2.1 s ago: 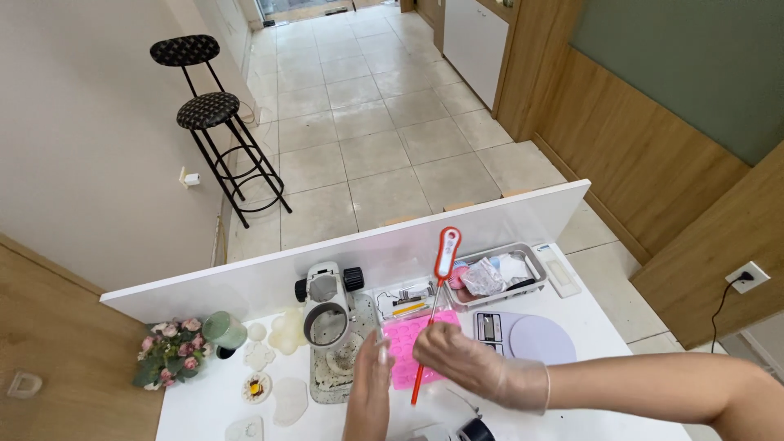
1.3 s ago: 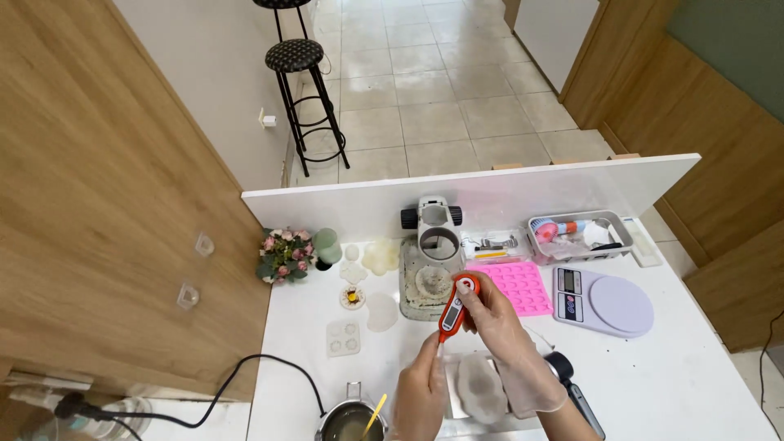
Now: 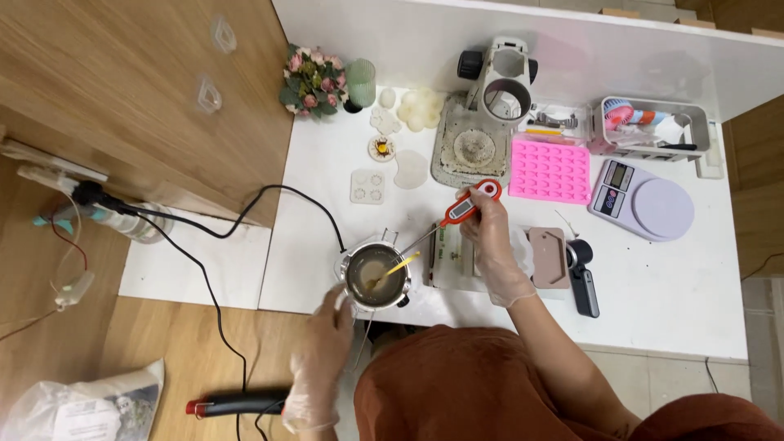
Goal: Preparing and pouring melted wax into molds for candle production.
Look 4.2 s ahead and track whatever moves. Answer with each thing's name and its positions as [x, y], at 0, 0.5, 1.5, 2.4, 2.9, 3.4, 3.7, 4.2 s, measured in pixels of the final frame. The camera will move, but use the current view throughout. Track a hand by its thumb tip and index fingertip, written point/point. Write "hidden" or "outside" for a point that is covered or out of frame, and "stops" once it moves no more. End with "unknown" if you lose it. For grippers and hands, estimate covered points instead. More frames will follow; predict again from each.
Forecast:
red digital probe thermometer: [466, 207] [444, 224] [431, 232] [433, 231] [435, 233] [437, 231] [447, 216] [479, 207]
red thermometer probe cover: hidden hidden [389, 428] [331, 422] [334, 417] [316, 339] [305, 294] [363, 264]
left hand: [352, 300]/[347, 284] [332, 323]/[326, 309] [367, 345]/[366, 329] [306, 346]/[310, 326] [316, 335]/[334, 322] [309, 326]/[323, 311] [307, 300]/[306, 279] [362, 272]/[364, 244]
right hand: [473, 194]/[456, 202] [452, 210]/[443, 213] [435, 219]/[427, 225] [439, 220]/[431, 223] [443, 221]/[433, 223] [443, 220]/[436, 222] [458, 204]/[442, 210] [498, 193]/[475, 197]

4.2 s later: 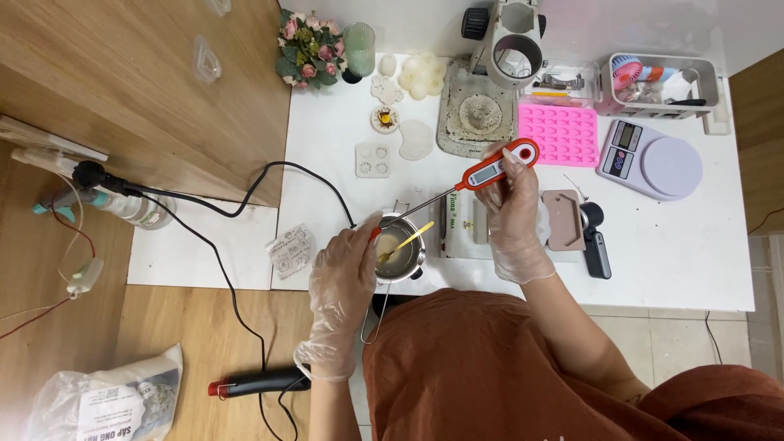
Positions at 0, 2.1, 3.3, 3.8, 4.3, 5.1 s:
red digital probe thermometer: [492, 169] [673, 102] [657, 97] stops
red thermometer probe cover: [375, 234] [622, 111] [621, 103] stops
clear printed plastic packet: [290, 251] [290, 251] [290, 251] hidden hidden [631, 65]
left hand: [374, 242]/[375, 214] [378, 287]/[364, 268] unknown
right hand: [512, 153]/[487, 160] [674, 88]/[669, 102] [686, 195]/[669, 196] [698, 177]/[681, 180] [728, 155]/[713, 161] [664, 91]/[659, 94]

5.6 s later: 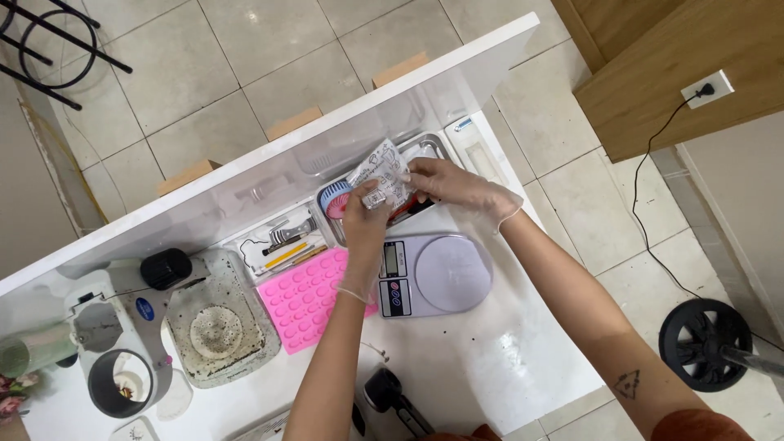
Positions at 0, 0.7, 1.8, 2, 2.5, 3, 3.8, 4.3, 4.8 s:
clear printed plastic packet: [382, 175] [390, 180] [413, 177] stops
left hand: [390, 203]/[376, 182] [380, 209]/[373, 189] [382, 207]/[380, 196] [360, 248]/[357, 237] outside outside outside outside outside
right hand: [402, 179]/[406, 186] [436, 176]/[433, 175] [446, 175]/[440, 154] [488, 206]/[483, 189] outside outside outside outside outside

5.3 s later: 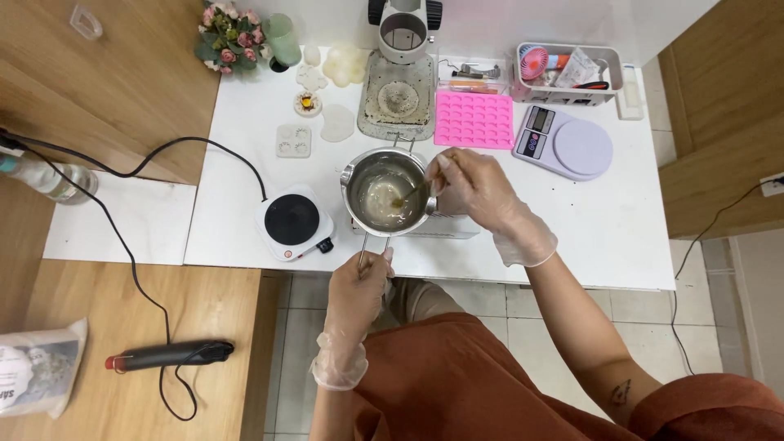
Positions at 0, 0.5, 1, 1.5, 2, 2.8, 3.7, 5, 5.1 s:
steel wax melting pot: [388, 191] [386, 167] [380, 156] [383, 153] [385, 151] stops
gold stirring spoon: [414, 191] [422, 142] [418, 136] [421, 135] [423, 135] stops
left hand: [388, 252]/[388, 277] [394, 232]/[391, 250] [392, 216]/[386, 233] [393, 217]/[388, 232] [395, 215]/[389, 228] [395, 214]/[388, 225] [393, 214]/[386, 230] [395, 211]/[389, 225] [395, 211]/[389, 223]
right hand: [440, 161]/[431, 174] [459, 123]/[442, 135] [451, 120]/[436, 129] [456, 119]/[440, 128] [460, 119]/[443, 127] stops

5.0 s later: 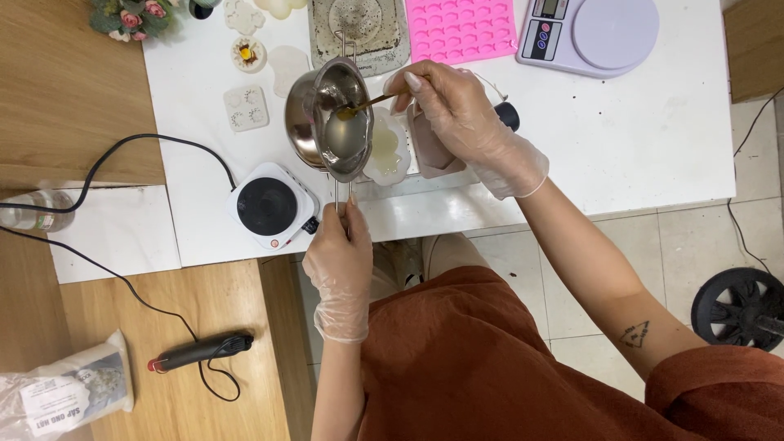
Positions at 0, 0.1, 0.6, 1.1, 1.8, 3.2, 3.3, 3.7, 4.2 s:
steel wax melting pot: [330, 120] [329, 120] [327, 115] [314, 119] [311, 224] [322, 262] [323, 261] [325, 257] [298, 261]
gold stirring spoon: [370, 103] [370, 103] [369, 83] [355, 75] [368, 225] [353, 272] [351, 269] [350, 264] [323, 256]
left hand: [351, 204]/[348, 219] [351, 204]/[349, 217] [349, 196]/[353, 216] [331, 195]/[343, 213] [334, 298]/[340, 316] [348, 330]/[355, 345] [350, 326]/[357, 350] [353, 321]/[364, 348] [331, 328]/[347, 346]
right hand: [409, 81]/[394, 92] [412, 80]/[396, 90] [410, 57]/[392, 65] [409, 38]/[386, 52] [380, 238]/[371, 230] [364, 267]/[356, 253] [368, 267]/[360, 252] [392, 273]/[386, 240] [425, 196]/[437, 83]

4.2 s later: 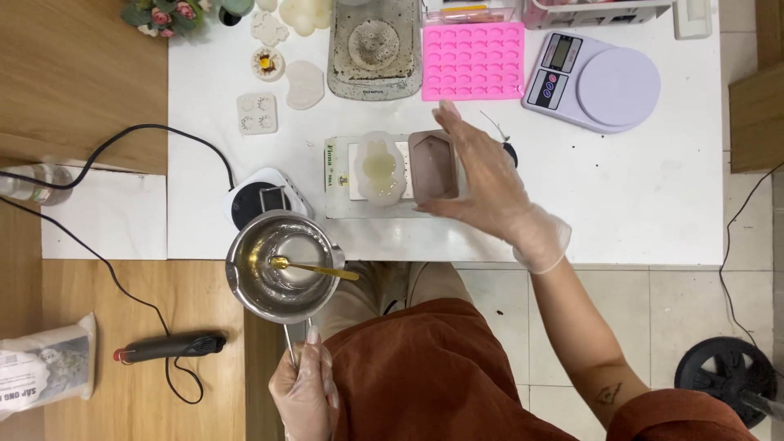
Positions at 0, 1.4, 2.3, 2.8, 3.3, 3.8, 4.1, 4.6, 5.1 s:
steel wax melting pot: [283, 266] [285, 266] [296, 244] [343, 217] [297, 214] [255, 204] [266, 196] stops
gold stirring spoon: [315, 268] [315, 268] [315, 268] [370, 222] [270, 201] stops
black heat gun with red nozzle: [172, 347] [172, 347] [172, 347] [172, 347] [172, 347] [172, 347] [172, 347] [172, 347] [143, 349]
left hand: [307, 339]/[320, 360] [288, 343]/[297, 362] [292, 330]/[299, 349] [335, 309]/[333, 328] [308, 295]/[315, 321] [264, 253]/[279, 270] [274, 248]/[290, 258] [197, 316]/[195, 328] [175, 334]/[166, 349]
right hand: [418, 215]/[441, 107] [402, 225]/[393, 121] [384, 257]/[393, 216] [381, 255]/[389, 241] [479, 212]/[481, 195] [500, 206]/[499, 194] [476, 205]/[478, 193] [459, 210]/[456, 201] [433, 215]/[433, 209]

